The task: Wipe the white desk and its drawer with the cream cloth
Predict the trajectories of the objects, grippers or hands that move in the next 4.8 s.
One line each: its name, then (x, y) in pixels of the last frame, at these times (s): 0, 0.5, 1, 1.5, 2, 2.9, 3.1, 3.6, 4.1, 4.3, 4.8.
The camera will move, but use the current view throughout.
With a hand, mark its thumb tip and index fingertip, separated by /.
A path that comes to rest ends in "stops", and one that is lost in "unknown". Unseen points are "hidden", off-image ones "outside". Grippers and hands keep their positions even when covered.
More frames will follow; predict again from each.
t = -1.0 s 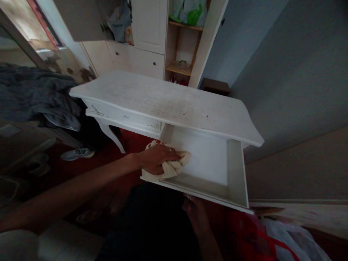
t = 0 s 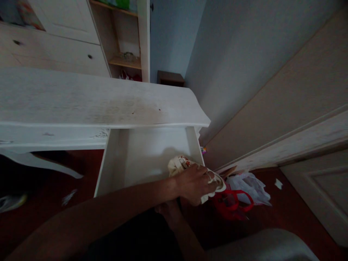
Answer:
cream cloth: (193, 174) (187, 154) (174, 145) (142, 151) (137, 160) (154, 150) (158, 149) (161, 145) (162, 149) (160, 155) (163, 163)
white desk drawer: (151, 164) (152, 163) (154, 165) (158, 163) (161, 165) (159, 166) (157, 166) (155, 166) (155, 164) (154, 164) (152, 163)
left hand: (202, 197)/(217, 185) (199, 155)/(208, 145) (179, 140)/(183, 131) (146, 144)/(149, 136) (142, 146)/(135, 139) (171, 141)/(169, 135) (178, 142)/(177, 135) (185, 142)/(186, 134) (182, 154)/(189, 148) (182, 162)/(189, 158) (186, 180)/(193, 182)
right hand: (161, 195)/(163, 201) (159, 197)/(156, 199) (158, 196)/(156, 200) (159, 197)/(156, 196) (159, 197)/(157, 198) (159, 197)/(158, 200) (159, 198)/(158, 199) (160, 198)/(158, 201) (158, 196)/(157, 200) (158, 197)/(156, 196) (158, 196)/(156, 196)

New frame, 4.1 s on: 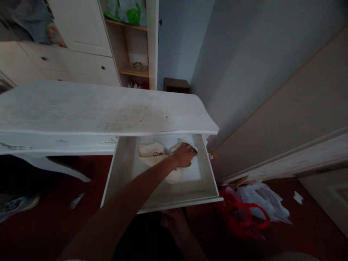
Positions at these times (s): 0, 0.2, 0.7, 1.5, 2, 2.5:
cream cloth: (169, 157) (167, 163) (169, 172) (136, 170) (133, 168) (136, 156)
white desk drawer: (162, 173) (160, 172) (158, 172) (168, 171) (169, 172) (171, 173)
left hand: (190, 163)/(196, 156) (189, 171)/(197, 167) (194, 191)/(202, 193) (148, 196)/(160, 190) (143, 176)/(151, 153) (147, 157)/(151, 141)

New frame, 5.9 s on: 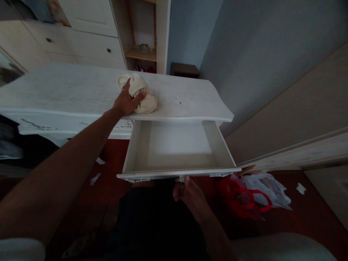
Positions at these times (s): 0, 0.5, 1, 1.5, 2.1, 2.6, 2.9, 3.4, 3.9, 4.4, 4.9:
white desk drawer: (178, 150) (179, 143) (180, 136) (177, 129) (176, 126) stops
right hand: (188, 176)/(177, 183) (185, 161)/(175, 167) (184, 145)/(176, 152) (180, 129)/(174, 137) (177, 120)/(173, 128) (177, 121)/(173, 127) (179, 124)/(176, 133) (209, 90)/(209, 97) (206, 90)/(206, 95) (211, 88)/(210, 94) (211, 90)/(211, 95)

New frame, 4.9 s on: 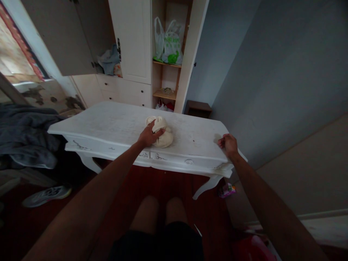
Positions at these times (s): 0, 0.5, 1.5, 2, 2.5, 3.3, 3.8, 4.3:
cream cloth: (162, 132) (160, 133) (170, 166) (184, 176) (212, 180) (211, 173) (207, 185) (192, 186)
left hand: (164, 130)/(160, 121) (160, 132)/(156, 122) (175, 166)/(169, 157) (190, 174)/(185, 163) (214, 176)/(211, 165) (225, 174)/(230, 166) (219, 189)/(221, 171) (196, 183)/(197, 168)

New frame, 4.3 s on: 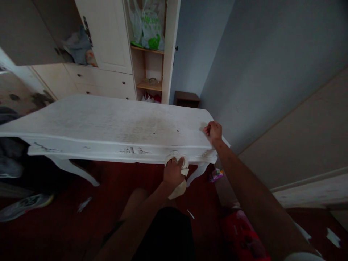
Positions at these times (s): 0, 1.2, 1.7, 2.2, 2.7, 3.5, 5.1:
cream cloth: (178, 176) hidden (195, 167) (202, 165) (180, 173) (133, 169) hidden

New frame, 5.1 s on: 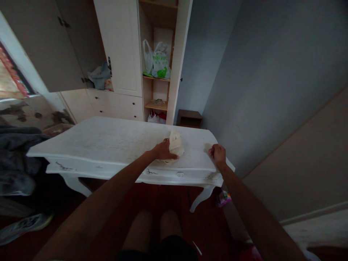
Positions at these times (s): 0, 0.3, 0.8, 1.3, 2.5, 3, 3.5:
cream cloth: hidden (173, 146) (173, 145) (174, 147) (173, 148) (170, 148) (163, 145)
right hand: (213, 144)/(212, 148) (213, 145)/(212, 149) (213, 144)/(213, 148) (214, 143)/(213, 148) (208, 145)/(207, 148) (172, 145)/(179, 136) (161, 152)/(164, 136)

